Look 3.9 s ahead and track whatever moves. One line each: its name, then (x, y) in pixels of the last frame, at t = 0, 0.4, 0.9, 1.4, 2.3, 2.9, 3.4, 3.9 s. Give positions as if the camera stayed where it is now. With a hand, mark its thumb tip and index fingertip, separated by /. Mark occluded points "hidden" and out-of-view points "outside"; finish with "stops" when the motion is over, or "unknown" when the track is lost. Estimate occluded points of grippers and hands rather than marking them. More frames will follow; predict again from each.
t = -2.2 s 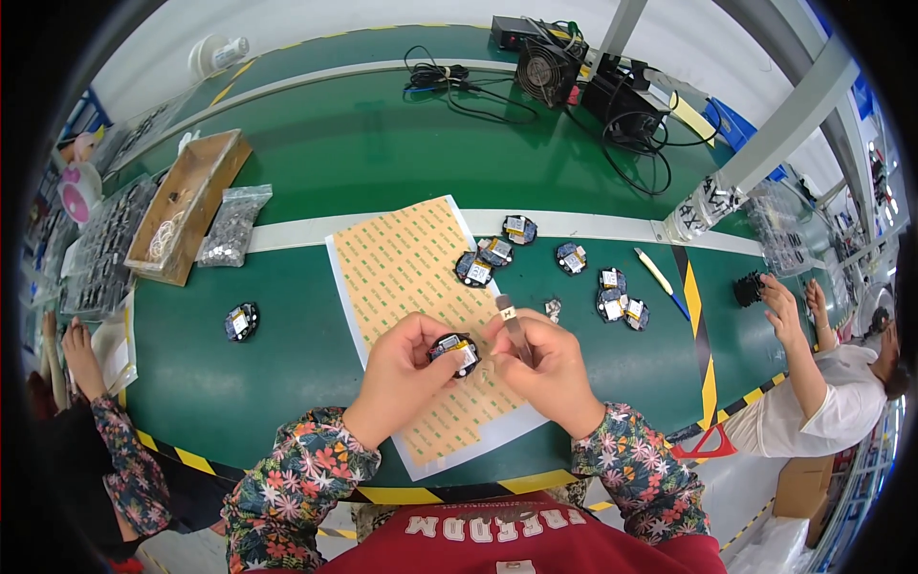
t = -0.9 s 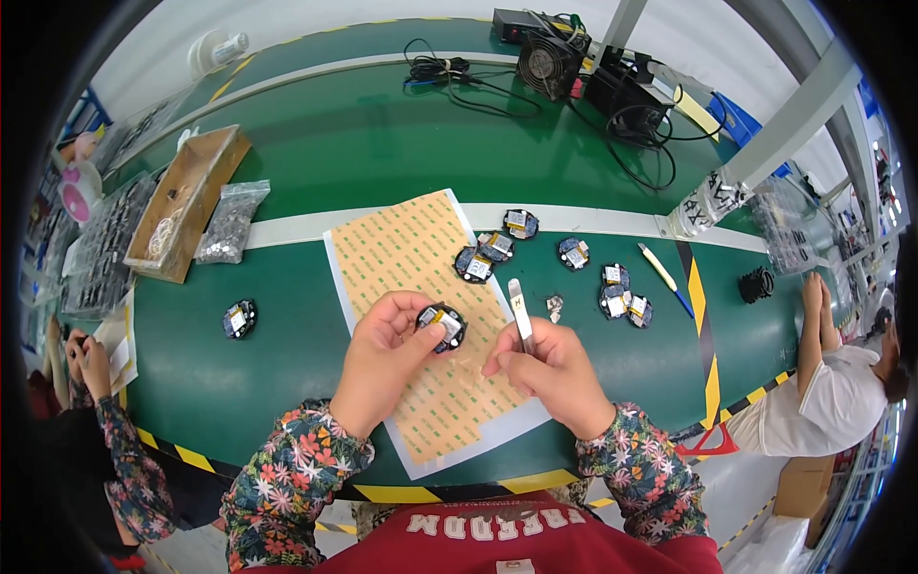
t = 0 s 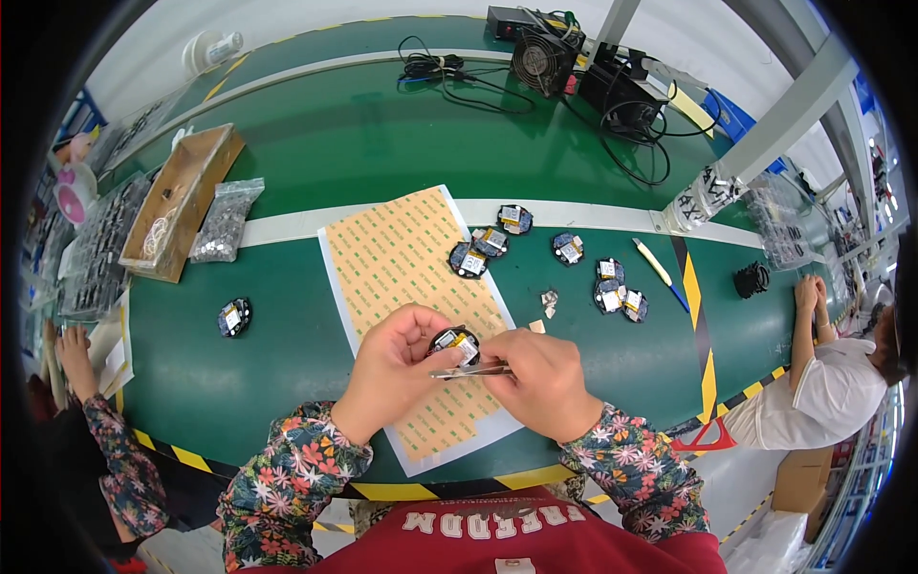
metal tweezers: (473, 370) (509, 352) (530, 318) (520, 308) (507, 324) (518, 315) (531, 308) (513, 308)
round black circuit board with silver battery: (455, 349) (450, 344) (452, 345) (432, 325) (460, 360) (443, 336) (435, 327) (437, 327)
left hand: (465, 356)/(456, 330) (458, 345)/(448, 325) (460, 348)/(450, 327) (438, 324)/(423, 313) (468, 370)/(455, 362) (445, 332)/(429, 331) (433, 322)/(421, 325) (439, 321)/(443, 305)
right hand: (498, 363)/(498, 354) (502, 356)/(501, 351) (508, 344)/(508, 338) (504, 349)/(507, 347) (495, 350)/(500, 349) (503, 353)/(503, 347) (509, 349)/(511, 348) (511, 345)/(502, 332)

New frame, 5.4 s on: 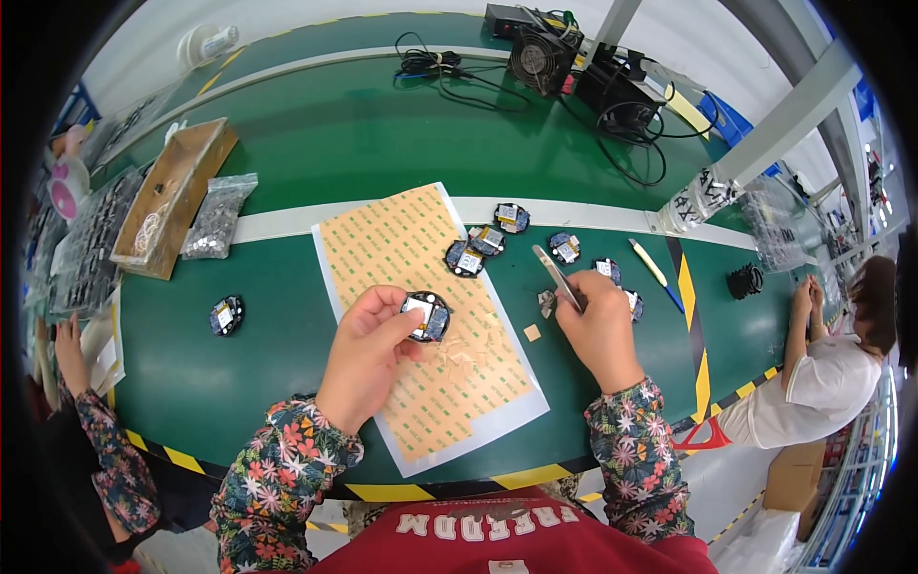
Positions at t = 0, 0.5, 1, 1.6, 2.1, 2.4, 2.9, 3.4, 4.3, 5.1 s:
metal tweezers: (558, 280) (530, 291) (575, 269) (507, 306) (506, 307) (526, 306) (523, 317) (525, 316) (515, 322) (514, 326)
round black circuit board with silver battery: (425, 316) (433, 321) (443, 326) (457, 347) (464, 349) (383, 323) (203, 354) (193, 356) (139, 343) (138, 340)
left hand: (423, 312)/(416, 304) (428, 319)/(423, 309) (436, 327)/(434, 309) (455, 346)/(459, 329) (465, 353)/(469, 333) (416, 304)/(421, 269) (240, 318)/(228, 302) (227, 325)/(209, 309) (154, 357)/(142, 343) (149, 341)/(145, 330)
right hand: (571, 298)/(573, 290) (561, 310)/(560, 302) (573, 286)/(572, 284) (496, 338)/(491, 348) (493, 345)/(491, 349) (510, 343)/(509, 350) (514, 346)/(514, 348) (517, 341)/(517, 348) (509, 346)/(511, 353) (511, 352)/(510, 355)

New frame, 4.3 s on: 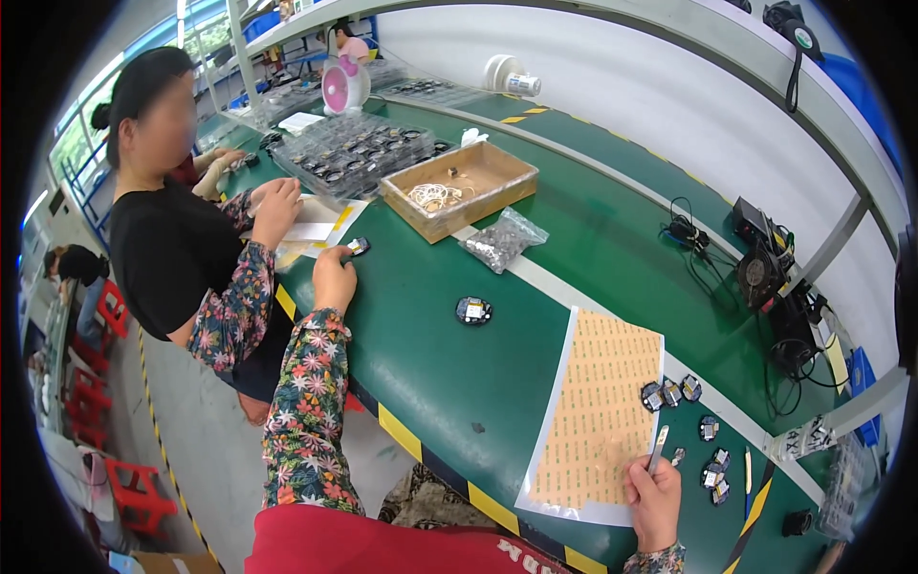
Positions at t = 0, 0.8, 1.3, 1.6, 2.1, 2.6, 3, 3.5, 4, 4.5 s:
metal tweezers: (657, 452) (655, 454) (632, 448) (631, 450) (729, 441) (716, 418) (707, 418) (712, 414) (706, 415) (716, 418)
round black circuit board with silver battery: (354, 248) (359, 247) (341, 233) (431, 266) hidden hidden hidden hidden hidden hidden
round black circuit board with silver battery: (653, 396) (653, 396) (653, 396) (653, 396) (653, 396) (653, 396) (653, 396) (662, 398) (672, 401) (682, 403)
left hand: (353, 268)/(351, 250) (362, 255)/(365, 245) (346, 243)/(347, 224) (532, 302)/(530, 299) (612, 445)/(602, 441) (616, 450)/(611, 444) (625, 438)/(624, 428) (659, 417)/(669, 389) (667, 408)/(690, 389) (680, 415)/(714, 372)
right hand: (642, 466)/(639, 471) (641, 470)/(638, 472) (616, 466)/(614, 468) (619, 472)/(614, 471) (725, 453)/(730, 450) (703, 438)/(722, 430) (709, 429)/(717, 424) (714, 430)/(721, 429) (691, 425)/(694, 431) (694, 422)/(690, 418)

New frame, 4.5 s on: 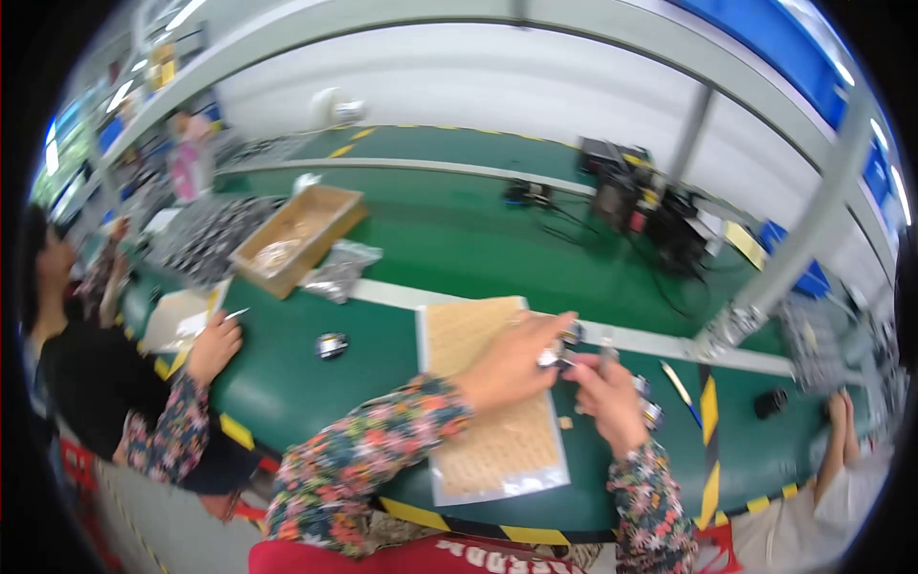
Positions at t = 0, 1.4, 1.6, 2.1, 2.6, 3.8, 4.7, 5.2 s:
metal tweezers: (608, 354) hidden (559, 418) (584, 376) (598, 377) (581, 408) (553, 403) (550, 404)
round black circuit board with silver battery: (554, 356) (518, 409) (510, 395) (507, 390) (521, 394) (532, 404) (515, 402) (514, 401)
left hand: (562, 367)/(577, 313) (524, 416)/(530, 405) (515, 398)/(519, 391) (512, 396)/(517, 380) (535, 396)/(535, 387) (540, 411)/(552, 386) (518, 409)/(527, 388) (517, 409)/(528, 387)
right hand: (584, 367)/(581, 364) (545, 418)/(548, 406) (559, 400)/(567, 395) (588, 397)/(594, 398) (608, 394)/(616, 394) (576, 404)/(576, 404) (546, 406)/(549, 395) (545, 404)/(548, 396)

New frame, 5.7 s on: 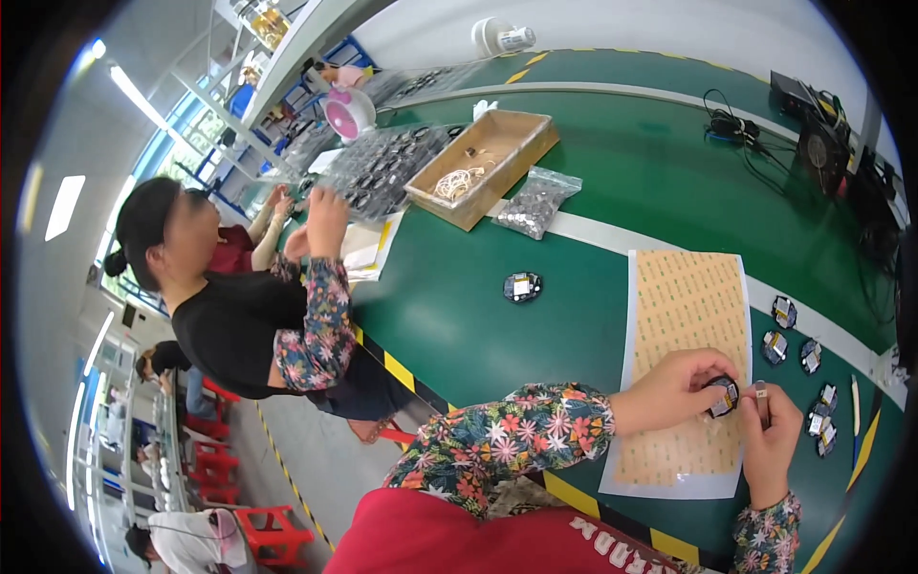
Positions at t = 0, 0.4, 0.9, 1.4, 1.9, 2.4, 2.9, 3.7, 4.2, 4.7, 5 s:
metal tweezers: (762, 406) (762, 406) (763, 404) (768, 413) (755, 387) (757, 383) (764, 378) (756, 380) (762, 384) (758, 378) (753, 382)
round black circuit board with silver battery: (720, 396) (719, 396) (721, 394) (728, 400) (716, 394) (716, 393) (718, 395) (725, 383) (734, 387) (726, 383) (725, 378)
left hand: (725, 398)/(739, 381) (726, 396)/(739, 382) (729, 396)/(741, 380) (733, 400)/(747, 383) (718, 399)/(735, 376) (716, 395)/(732, 375) (716, 384)/(731, 378) (711, 402)/(720, 377) (722, 407)/(728, 387) (716, 402)/(725, 380) (715, 393)/(719, 376)
right hand: (756, 401)/(756, 400) (754, 403)/(753, 403) (755, 399)/(757, 394) (759, 409)/(763, 404) (735, 405)/(740, 392) (738, 401)/(739, 396) (740, 400)/(740, 391) (726, 398)/(743, 384) (735, 400)/(754, 391) (730, 395)/(751, 389) (732, 392)/(750, 388)

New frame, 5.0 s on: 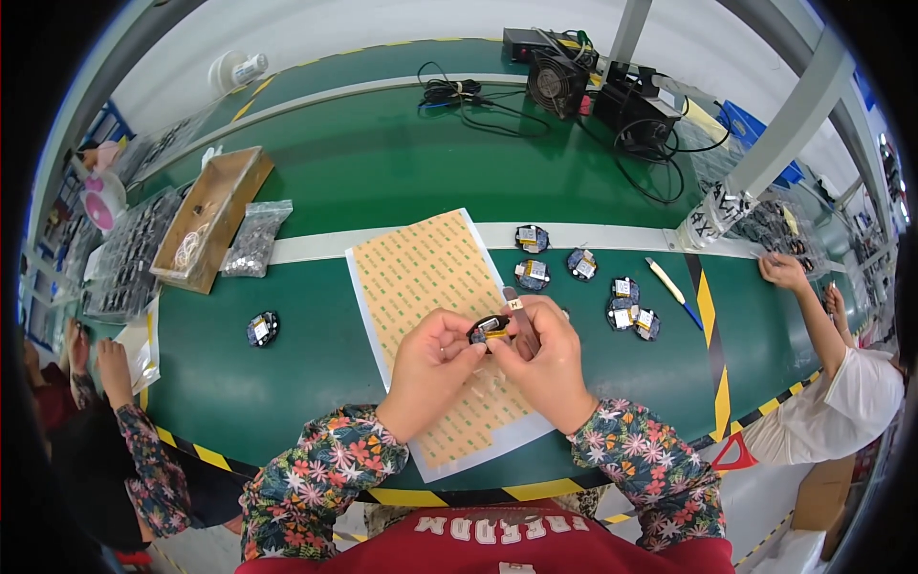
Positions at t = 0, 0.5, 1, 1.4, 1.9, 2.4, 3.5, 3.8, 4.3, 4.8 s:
metal tweezers: (522, 320) (513, 340) (559, 285) (561, 391) (559, 424) (562, 424) (577, 329) (573, 340) (576, 372) (569, 363)
round black circuit board with silver battery: (489, 330) (493, 351) (490, 354) (493, 346) (489, 338) (491, 332) (496, 342) (493, 342) (473, 344) (483, 334)
small tan adhesive square: hidden hidden hidden (484, 439) (484, 439) (480, 466) (496, 345) (495, 345) (490, 340) (485, 337)
left hand: (487, 348)/(481, 332) (485, 353)/(490, 327) (490, 348)/(491, 342) (489, 338)/(486, 332) (487, 329)/(482, 322) (488, 331)/(484, 317) (492, 349)/(497, 334) (492, 347)/(495, 334) (491, 341)/(490, 329) (485, 340)/(490, 321)
right hand: (504, 339)/(521, 327) (515, 339)/(522, 324) (538, 310)/(533, 297) (543, 403)/(539, 415) (540, 434)/(540, 420) (552, 431)/(548, 422) (569, 331)/(564, 316) (555, 346)/(555, 329) (548, 376)/(552, 360) (546, 366)/(545, 345)

